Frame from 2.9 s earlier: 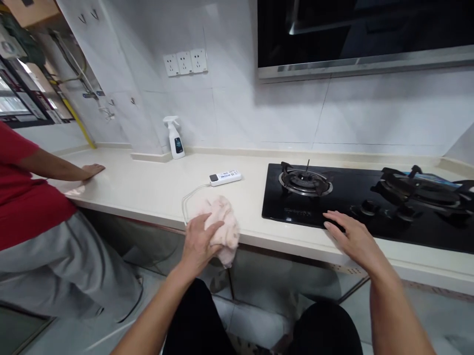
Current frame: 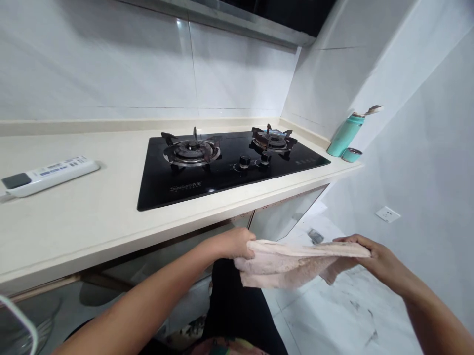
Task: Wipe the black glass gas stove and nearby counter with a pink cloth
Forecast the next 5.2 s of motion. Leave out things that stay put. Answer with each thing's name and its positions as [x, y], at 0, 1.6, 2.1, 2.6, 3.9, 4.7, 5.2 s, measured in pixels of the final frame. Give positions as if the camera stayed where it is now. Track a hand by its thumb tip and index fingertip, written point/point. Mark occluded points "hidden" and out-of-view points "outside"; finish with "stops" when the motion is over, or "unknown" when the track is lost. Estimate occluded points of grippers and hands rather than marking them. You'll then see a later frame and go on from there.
pink cloth: [296, 262] [298, 250] [243, 269] [238, 268] [223, 179] [243, 139] [236, 148]
left hand: [252, 260]/[247, 250] [242, 281]/[250, 270] [215, 270]/[208, 272] [225, 262]/[235, 249] [99, 221]/[108, 211] [112, 227]/[114, 214] [115, 226]/[117, 211]

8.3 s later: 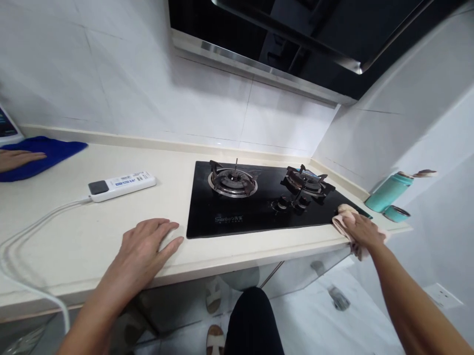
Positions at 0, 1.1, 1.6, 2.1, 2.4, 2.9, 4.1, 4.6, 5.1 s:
pink cloth: [352, 229] [233, 251] [342, 239] [215, 265] [188, 274] [271, 254] hidden [310, 201] [292, 190]
left hand: [178, 238]/[177, 228] [169, 231]/[172, 224] [174, 236]/[178, 228] [161, 231]/[175, 227] [155, 228]/[170, 226] [163, 230]/[172, 227] [172, 238]/[172, 227] stops
right hand: [345, 219]/[343, 221] [209, 265]/[215, 253] [335, 223]/[334, 231] [172, 293]/[175, 267] [138, 304]/[121, 292] [259, 269]/[250, 266] unknown

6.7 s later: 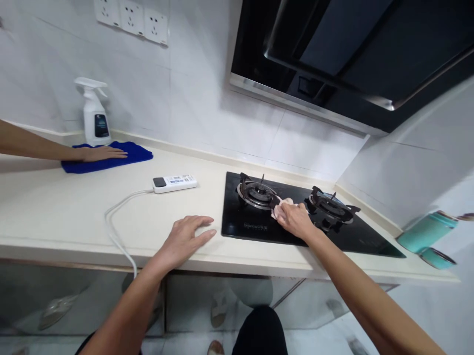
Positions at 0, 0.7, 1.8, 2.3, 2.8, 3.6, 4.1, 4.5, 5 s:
pink cloth: [285, 211] [249, 212] [245, 196] [227, 200] [270, 225] [246, 253] [284, 247] [392, 278] [378, 259]
left hand: [215, 231]/[213, 224] [208, 222]/[204, 208] [213, 231]/[212, 223] [212, 231]/[211, 223] [214, 230]/[211, 224] [214, 226]/[213, 221] [214, 225]/[212, 221] stops
right hand: [279, 215]/[283, 212] [225, 209]/[228, 200] [246, 175]/[247, 171] [208, 203]/[214, 192] [263, 234]/[260, 220] [232, 258]/[238, 250] [284, 246]/[283, 242] [390, 277]/[395, 283] unknown

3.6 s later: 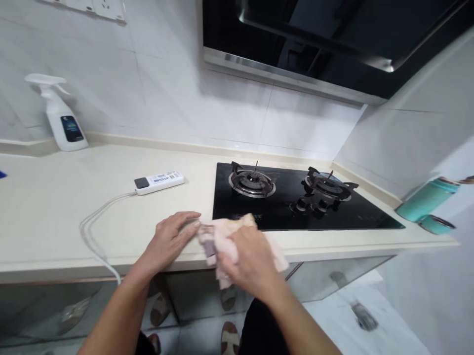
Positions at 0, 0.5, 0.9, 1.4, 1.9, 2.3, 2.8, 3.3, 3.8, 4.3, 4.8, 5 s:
pink cloth: [237, 248] [278, 235] [389, 252] [375, 234] [363, 219] [301, 237] [224, 249] [357, 242] [359, 243] [251, 253] [211, 255] [209, 253]
left hand: [200, 224]/[201, 218] [200, 223]/[200, 218] [203, 227]/[200, 218] [203, 224]/[198, 217] [203, 225]/[199, 218] [202, 227]/[199, 218] [198, 221]/[197, 217] [205, 226]/[201, 219] [206, 228]/[204, 220] [202, 225]/[202, 217] [225, 273]/[218, 242] [233, 268]/[225, 235]
right hand: [222, 254]/[229, 245] [278, 235]/[277, 230] [387, 251]/[392, 256] unknown

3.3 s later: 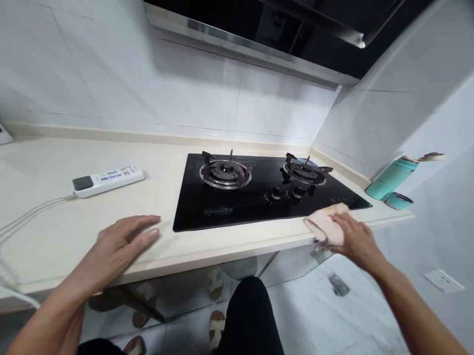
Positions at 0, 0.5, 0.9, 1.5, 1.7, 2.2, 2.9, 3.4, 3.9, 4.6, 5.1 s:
pink cloth: [330, 226] [331, 227] [220, 253] [168, 263] [167, 262] [163, 261] [237, 251] [93, 282] outside [234, 253] [167, 271]
white power bank with cable: [109, 180] [109, 180] [109, 180] [109, 180] [109, 180] [109, 180] [109, 180] [109, 180] [109, 180] [124, 191] [118, 194]
left hand: [159, 231]/[160, 222] [160, 233]/[163, 222] [152, 231]/[158, 220] [186, 282]/[176, 247] [197, 274]/[187, 238] [203, 274]/[189, 238] [249, 273]/[253, 252] [115, 297]/[117, 262] [32, 298]/[27, 265] [247, 269]/[242, 237] [168, 292]/[167, 252]
right hand: [325, 242]/[329, 217] [319, 242]/[326, 224] [199, 270]/[204, 248] [235, 252]/[233, 234] [234, 303]/[229, 295] [315, 279]/[314, 284] [252, 214]/[247, 212] [251, 224]/[250, 212] [247, 226]/[246, 212] [254, 219]/[245, 214] [253, 221]/[247, 215]

